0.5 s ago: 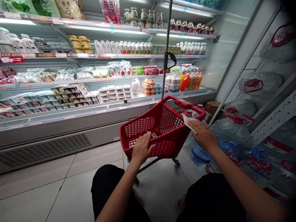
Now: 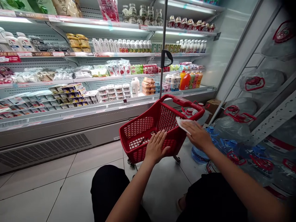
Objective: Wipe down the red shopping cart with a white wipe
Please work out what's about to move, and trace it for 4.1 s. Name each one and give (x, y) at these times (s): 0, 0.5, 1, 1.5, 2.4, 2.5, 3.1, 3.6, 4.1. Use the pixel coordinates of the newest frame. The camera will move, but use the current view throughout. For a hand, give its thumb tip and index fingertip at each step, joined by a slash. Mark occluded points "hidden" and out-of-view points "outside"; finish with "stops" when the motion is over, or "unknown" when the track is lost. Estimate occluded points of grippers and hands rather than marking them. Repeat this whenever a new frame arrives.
white wipe: (181, 123) (173, 129) (168, 130) (158, 134) (157, 134) (164, 143) (152, 147) (145, 149) (145, 154)
left hand: (170, 146)/(168, 132) (170, 148)/(167, 134) (170, 148)/(165, 133) (169, 143)/(178, 135) (155, 142)/(161, 131) (160, 148)/(166, 138) (147, 153)/(153, 142) (141, 155)/(144, 145) (139, 160)/(145, 151)
right hand: (188, 131)/(180, 122) (181, 137)/(172, 128) (174, 138)/(168, 129) (168, 146)/(162, 139) (169, 125)/(165, 122) (166, 126)/(164, 127) (156, 134)/(153, 132) (158, 136)/(155, 132) (160, 137)/(156, 132)

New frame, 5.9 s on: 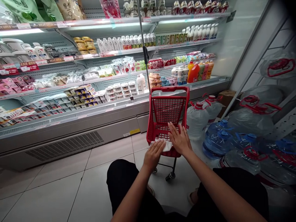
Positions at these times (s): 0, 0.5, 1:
red shopping cart: (168, 123) (170, 122) (173, 121)
white wipe: (166, 146) (168, 146) (159, 139)
left hand: (158, 150)/(165, 142) (162, 150)/(168, 143) (159, 143)/(164, 139)
right hand: (170, 134)/(169, 124) (172, 135)/(172, 124) (177, 136)/(175, 123)

